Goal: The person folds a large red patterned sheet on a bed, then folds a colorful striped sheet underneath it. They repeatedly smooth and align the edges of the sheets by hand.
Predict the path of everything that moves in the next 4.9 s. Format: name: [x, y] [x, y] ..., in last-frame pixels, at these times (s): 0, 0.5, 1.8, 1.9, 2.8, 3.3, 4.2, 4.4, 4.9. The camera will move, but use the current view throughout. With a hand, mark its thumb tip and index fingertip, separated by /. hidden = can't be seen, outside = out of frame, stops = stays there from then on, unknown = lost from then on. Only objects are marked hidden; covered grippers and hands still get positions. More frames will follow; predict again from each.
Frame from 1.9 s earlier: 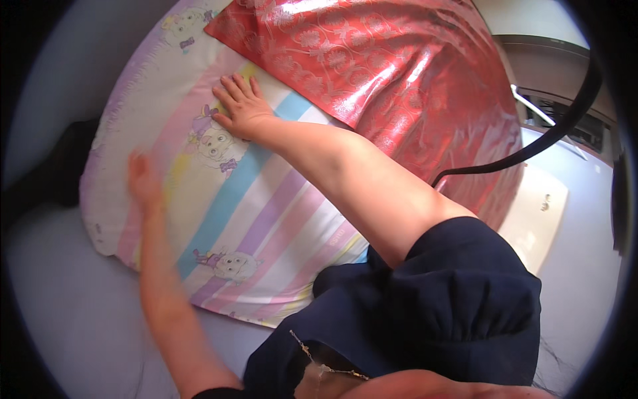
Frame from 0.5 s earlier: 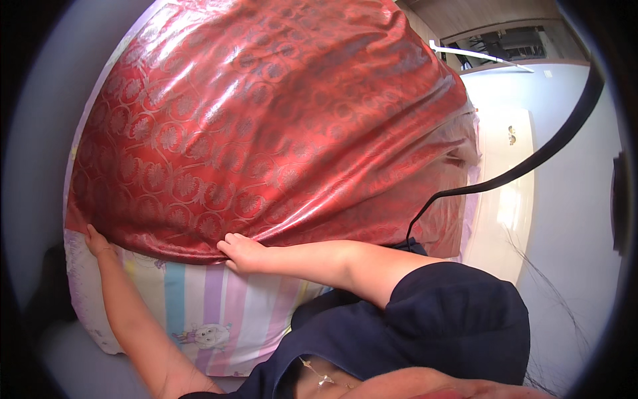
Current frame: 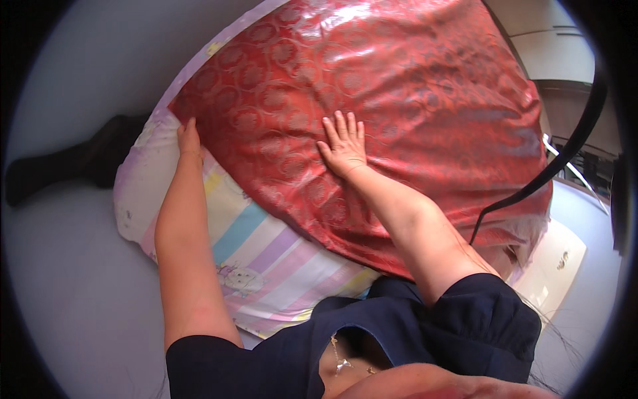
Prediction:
red patterned sheet with olive backing: [384, 115] [394, 121] [414, 139] [411, 141] [422, 204] [449, 204] [464, 206] [459, 205] [444, 206]
left hand: [194, 115]/[193, 118] [176, 125]/[172, 126] [270, 122]/[253, 107] [268, 120]/[252, 105] [358, 182]/[354, 161] [380, 184]/[377, 167] [436, 275]/[442, 267] [437, 278]/[438, 274] [471, 258]/[475, 255]
right hand: [322, 144]/[330, 118] [315, 148]/[319, 123] [401, 128]/[407, 113] [401, 126]/[408, 110] [438, 142]/[440, 128] [467, 235]/[473, 228] [467, 300]/[472, 303] [470, 306]/[470, 308] [458, 330]/[462, 333]

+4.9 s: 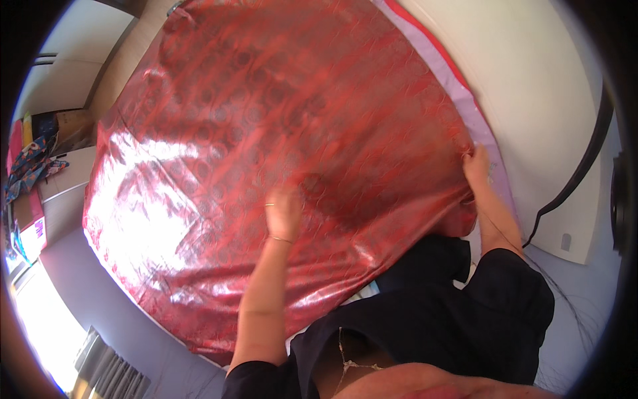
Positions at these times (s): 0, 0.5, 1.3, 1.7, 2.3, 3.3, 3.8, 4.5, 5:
red patterned sheet with olive backing: [274, 165] [253, 126] [235, 112] [208, 108] [184, 115] [253, 212] stops
left hand: [299, 201]/[295, 192] [267, 169]/[242, 159] [264, 177]/[244, 166] [140, 102]/[127, 107] [153, 95]/[140, 100] [119, 132]/[110, 138] [116, 170]/[117, 190] [127, 164]/[125, 185] [128, 161]/[127, 183]
right hand: [468, 158]/[478, 147] [281, 65]/[279, 46] [294, 36]/[297, 16] [305, 39]/[304, 20] [295, 23]/[296, 11] [151, 81]/[145, 75] [153, 79]/[145, 75] [140, 113]/[132, 107] [143, 110]/[134, 104]

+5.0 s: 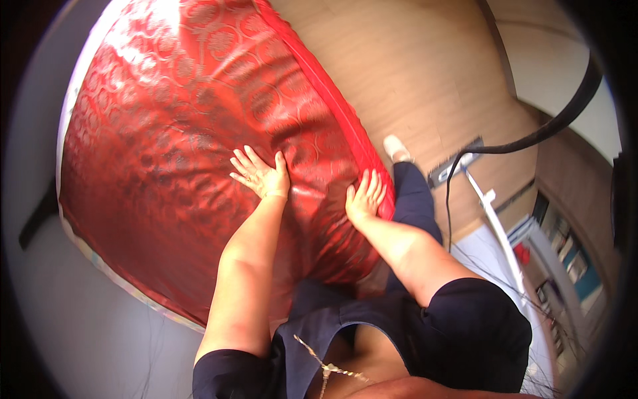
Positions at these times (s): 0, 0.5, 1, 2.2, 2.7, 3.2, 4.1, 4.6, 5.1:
red patterned sheet with olive backing: [199, 165] [199, 165] [199, 165] [199, 165] [199, 165] [199, 165] [199, 165] [250, 195] [248, 261]
left hand: [279, 153]/[243, 146] [275, 152]/[241, 146] [338, 192]/[311, 182] unknown
right hand: [349, 188]/[368, 171] [344, 199]/[363, 171] [370, 187]/[372, 167] unknown

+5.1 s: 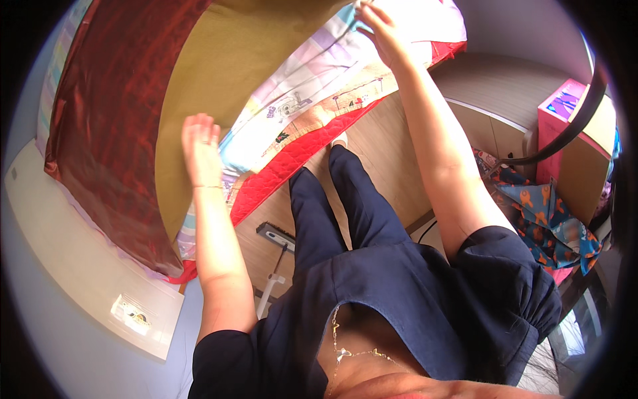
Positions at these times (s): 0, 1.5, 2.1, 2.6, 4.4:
red patterned sheet with olive backing: [155, 100] [167, 85] stops
pastel striped cartoon sheet: [294, 95] [339, 78] [354, 72] [322, 93] [171, 239]
left hand: [193, 127]/[194, 117] [326, 155]/[314, 144] [322, 159]/[321, 156] [306, 167]/[302, 164] [138, 266]/[134, 259]
right hand: [363, 10]/[359, 3] [423, 51]/[423, 50] [448, 58]/[448, 58] [400, 63]/[420, 70] [139, 199]/[136, 204]

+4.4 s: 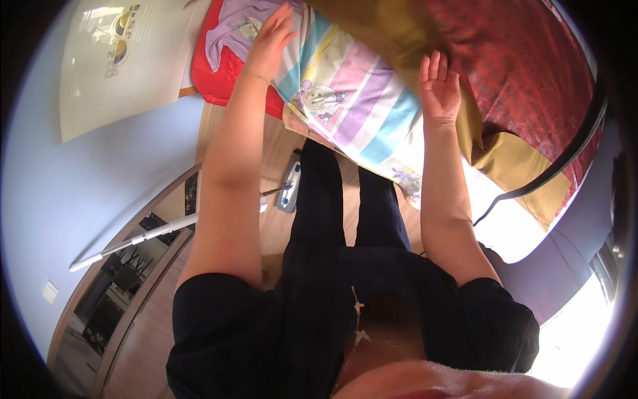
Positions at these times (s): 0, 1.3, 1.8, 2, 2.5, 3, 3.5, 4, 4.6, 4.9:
pastel striped cartoon sheet: [359, 95] [346, 90] [348, 87] [335, 80] [317, 78] [326, 90] [320, 79] [311, 68] [245, 32] [237, 24]
left hand: [281, 26]/[278, 13] [298, 112]/[296, 112] [286, 112]/[284, 117] [236, 76]/[250, 79] [173, 79]/[175, 82] [178, 125]/[184, 124] [193, 77]/[193, 75] outside outside outside
right hand: [451, 71]/[445, 63] [294, 115]/[299, 97] [285, 111]/[285, 106] [284, 112]/[284, 108] [273, 128]/[265, 119] [264, 137]/[258, 132] [262, 139]/[259, 135] [252, 93]/[257, 85] outside outside

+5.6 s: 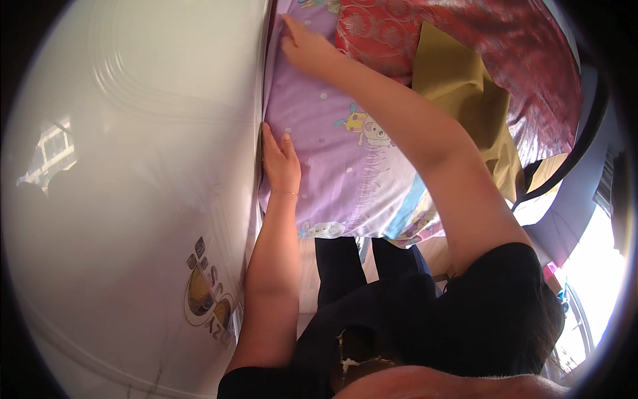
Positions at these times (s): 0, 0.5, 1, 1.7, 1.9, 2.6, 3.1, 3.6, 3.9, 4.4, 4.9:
pastel striped cartoon sheet: [369, 160] [362, 158] [379, 162] [379, 166] [376, 169] [371, 187] [363, 171] [409, 169] [416, 184] [447, 196] [473, 206]
left hand: [286, 134]/[266, 125] [291, 120]/[267, 120] [294, 122]/[265, 121] [288, 112]/[271, 123] [288, 115]/[271, 126] [284, 219]/[274, 213] [279, 218]/[286, 223] [291, 225]/[271, 220] [338, 220]/[335, 196] [404, 226]/[407, 212] [474, 228]/[481, 220]
right hand: [281, 40]/[275, 27] [280, 55]/[277, 47] [296, 32]/[283, 17] [280, 31]/[280, 26] [281, 63]/[278, 55] [283, 166]/[280, 154] [278, 169]/[280, 158] [321, 174]/[315, 156] [412, 209]/[411, 194] [461, 227]/[459, 226] [476, 222]/[471, 219]

